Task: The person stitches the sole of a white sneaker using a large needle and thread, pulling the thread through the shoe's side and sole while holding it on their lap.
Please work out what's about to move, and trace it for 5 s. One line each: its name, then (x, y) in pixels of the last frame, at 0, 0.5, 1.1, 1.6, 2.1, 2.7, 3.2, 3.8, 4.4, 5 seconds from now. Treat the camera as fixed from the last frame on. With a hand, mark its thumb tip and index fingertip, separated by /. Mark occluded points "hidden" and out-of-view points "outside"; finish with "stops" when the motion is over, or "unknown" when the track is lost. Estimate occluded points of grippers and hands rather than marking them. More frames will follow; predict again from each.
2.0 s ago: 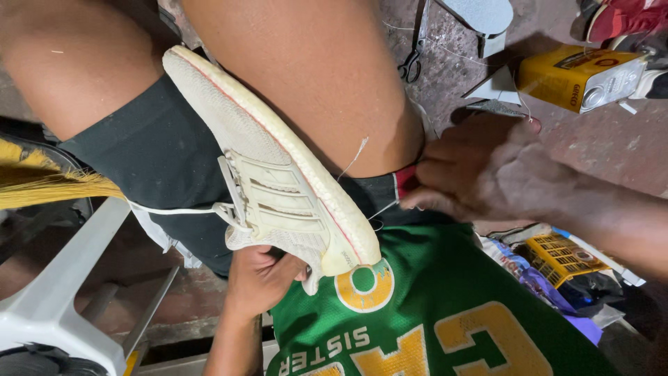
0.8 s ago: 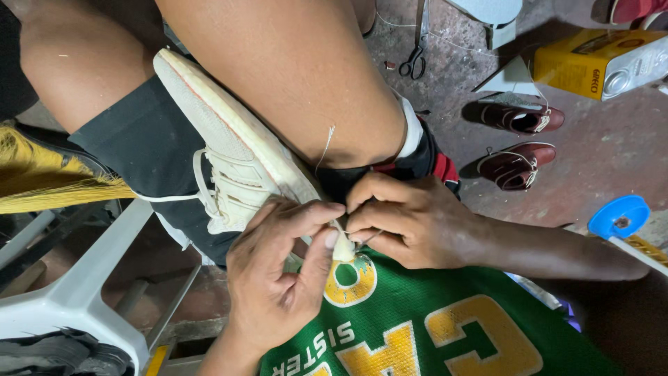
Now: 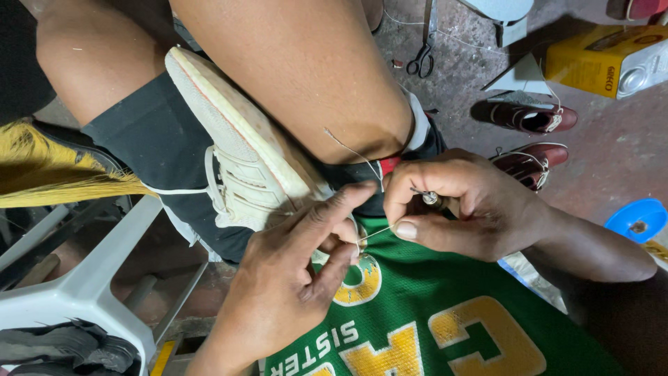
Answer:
white sneaker: (253, 164) (253, 159) (252, 163) (269, 167) (264, 159) (266, 168) (269, 165) (270, 169) (280, 172) (264, 160)
large stitching needle with handle: (426, 196) (455, 135) (367, 236) (379, 213) (373, 206) (384, 212) (370, 210) (420, 137) (382, 156) (358, 196)
white thread: (374, 234) (378, 175) (361, 178) (368, 212) (264, 236) (365, 200) (366, 216) (401, 180) (362, 211) (371, 179)
left hand: (353, 251)/(366, 181) (365, 257)/(340, 169) (366, 248)/(342, 157) (289, 238)/(293, 226) (225, 244)/(219, 286) (297, 236)/(300, 225) (295, 235)/(282, 248) (304, 230)/(307, 215) (306, 242)/(311, 234) (278, 246)/(269, 185)
right hand: (402, 231)/(401, 226) (420, 120)/(429, 112) (386, 231)/(362, 199) (353, 263)/(342, 184) (341, 246)/(333, 177) (374, 257)/(358, 154) (360, 249)/(348, 190) (404, 154)/(404, 177) (362, 178)/(378, 195) (427, 172)/(408, 159)

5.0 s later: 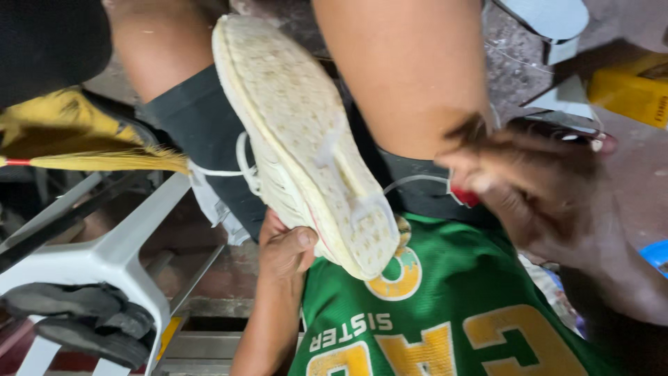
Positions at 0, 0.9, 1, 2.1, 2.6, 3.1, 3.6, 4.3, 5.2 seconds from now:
white sneaker: (305, 151) (297, 157) (297, 153) (317, 161) (314, 162) (317, 164) (320, 153) (335, 157) (322, 163)
large stitching needle with handle: (398, 194) (357, 244) (362, 237) (392, 216) (392, 217) (384, 223) (376, 221) (409, 212) (394, 214)
white thread: (409, 180) (394, 168) (394, 168) (394, 168) (394, 168) (394, 168) (394, 168) (255, 241) (390, 174)
left hand: (310, 235)/(305, 176) (307, 243)/(306, 179) (313, 240)/(308, 178) (347, 254)/(352, 228) (329, 245)/(339, 220) (335, 250)/(347, 231) (335, 241)/(347, 227) (222, 243)/(224, 240) (315, 220)/(331, 236)
right hand: (471, 177)/(453, 163) (397, 249)/(366, 230) (398, 253)/(369, 228) (409, 216)/(395, 214) (426, 219)/(404, 211) (413, 225)/(408, 223) (386, 220)/(394, 222) (421, 216)/(413, 207) (404, 218)/(396, 208)

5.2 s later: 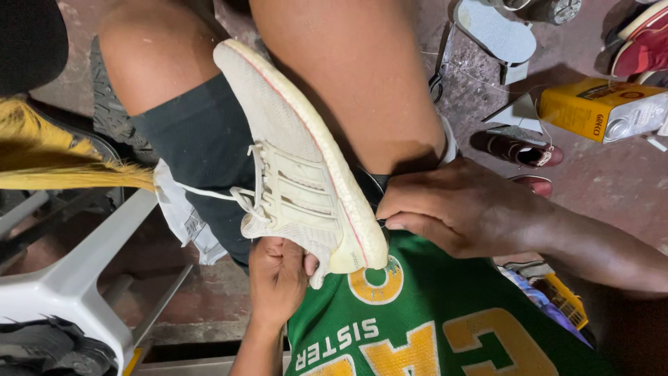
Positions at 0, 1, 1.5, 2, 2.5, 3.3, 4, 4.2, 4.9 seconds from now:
white sneaker: (305, 172) (296, 173) (298, 168) (304, 166) (310, 164) (304, 167) (319, 164) (329, 158) (328, 156)
white thread: (376, 183) (371, 176) (374, 174) (376, 183) (375, 184) (373, 185) (305, 236) (289, 248) (229, 233)
left hand: (300, 231)/(316, 246) (313, 234)/(318, 232) (313, 238)/(321, 239) (322, 237)/(326, 242) (322, 237)/(329, 238) (318, 264)/(305, 267) (316, 262)/(313, 243) (263, 256)/(265, 253) (330, 246)/(322, 236)
right hand: (393, 225)/(384, 217) (407, 233)/(375, 219) (403, 232)/(381, 209) (387, 239)/(399, 212) (385, 230)/(424, 204) (410, 215)/(394, 209) (399, 224)/(394, 212) (411, 214)/(408, 206) (413, 210)/(407, 201)

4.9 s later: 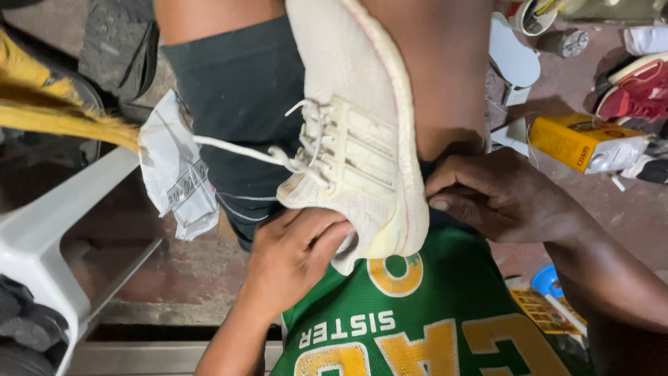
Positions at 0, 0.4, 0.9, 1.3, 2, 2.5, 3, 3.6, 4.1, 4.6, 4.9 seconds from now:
white sneaker: (360, 136) (350, 137) (333, 140) (331, 135) (340, 140) (341, 143) (330, 143) (331, 140) (320, 144) (355, 127) (352, 129)
large stitching needle with handle: hidden hidden hidden hidden (417, 201) (424, 199) (413, 204) (437, 193) (458, 184) (445, 198) hidden
white thread: (248, 198) (321, 227) (256, 208) (255, 205) (257, 211) (252, 212) (405, 180) (405, 180) (417, 199) (414, 195) (420, 223)
left hand: (348, 229)/(342, 218) (306, 217)/(323, 226) (335, 216)/(344, 209) (333, 219)/(343, 201) (341, 223)/(348, 204) (336, 223)/(340, 230) (345, 237)/(345, 219) (345, 234)/(347, 217) (336, 232)/(336, 216) (419, 249)/(410, 222) (436, 213)/(434, 207)
right hand: (437, 203)/(432, 194) (426, 207)/(421, 197) (418, 217)/(415, 201) (412, 215)/(418, 199) (411, 219)/(447, 198) (417, 218)/(449, 193) (431, 202)/(417, 216) (407, 216)/(431, 197) (461, 188)/(492, 177) (451, 208)/(482, 191) (428, 245)/(450, 215)

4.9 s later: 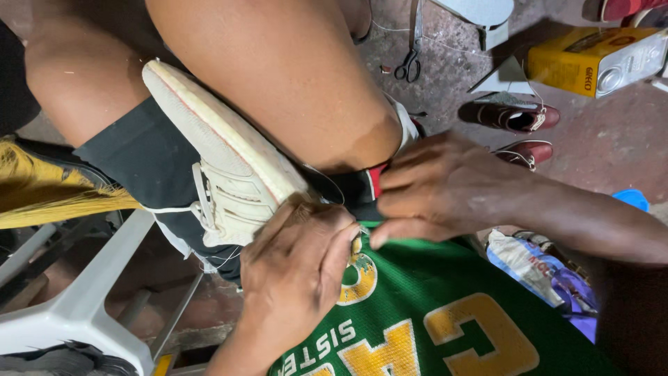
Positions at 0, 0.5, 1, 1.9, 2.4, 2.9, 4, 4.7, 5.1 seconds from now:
white sneaker: (238, 172) (236, 166) (248, 154) (245, 167) (245, 168) (249, 173) (260, 172) stops
large stitching needle with handle: hidden hidden hidden (416, 152) (376, 227) (371, 217) (382, 211) (362, 211) (415, 129)
white thread: (363, 230) (354, 218) (345, 186) (358, 185) (354, 152) (348, 212) (352, 204) (360, 213) (386, 174)
left hand: (354, 226)/(345, 222) (323, 229)/(320, 222) (287, 240)/(292, 214) (366, 264)/(324, 188) (363, 254)/(316, 173) (269, 253)/(274, 243) (289, 243)/(289, 233) (280, 239)/(266, 245) (293, 231)/(296, 222)
right hand: (383, 247)/(405, 211) (383, 223)/(386, 213) (365, 237)/(358, 221) (390, 143)/(393, 138) (398, 219)/(372, 192) (357, 266)/(340, 191) (374, 259)/(361, 162) (366, 221)/(365, 202) (400, 153)/(401, 175)

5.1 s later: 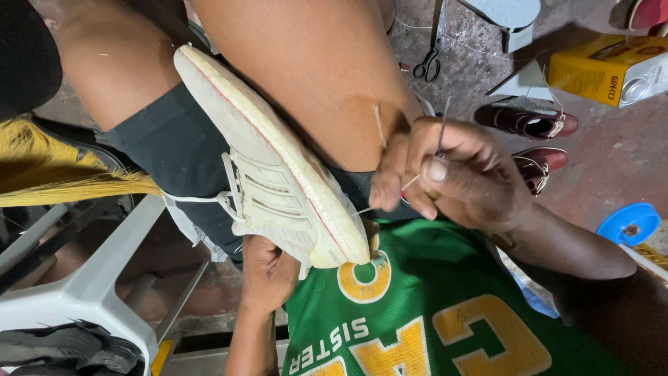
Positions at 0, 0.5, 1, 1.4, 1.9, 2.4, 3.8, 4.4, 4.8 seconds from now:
white sneaker: (271, 175) (278, 169) (269, 166) (271, 161) (270, 163) (270, 165) (295, 170) (296, 177) (302, 161)
large stitching needle with handle: (440, 141) (388, 169) (384, 192) (380, 210) (327, 261) (327, 255) (358, 206) (343, 221) (352, 207)
white thread: (407, 185) (348, 189) (376, 198) (354, 181) (354, 181) (354, 181) (354, 181) (354, 181) hidden
left hand: (304, 233)/(307, 223) (306, 238)/(307, 226) (307, 232)/(292, 195) (283, 253)/(285, 194) (286, 250)/(287, 193) (290, 247)/(286, 186) (317, 243)/(322, 218) (312, 254)/(322, 232) (315, 246)/(320, 231)
right hand: (424, 166)/(423, 187) (362, 181)/(384, 190) (440, 148)/(407, 171) (407, 221)/(399, 197) (373, 261)/(340, 247) (377, 258)/(338, 243) (386, 206)/(367, 199) (363, 218)/(365, 216) (369, 209)/(373, 209)

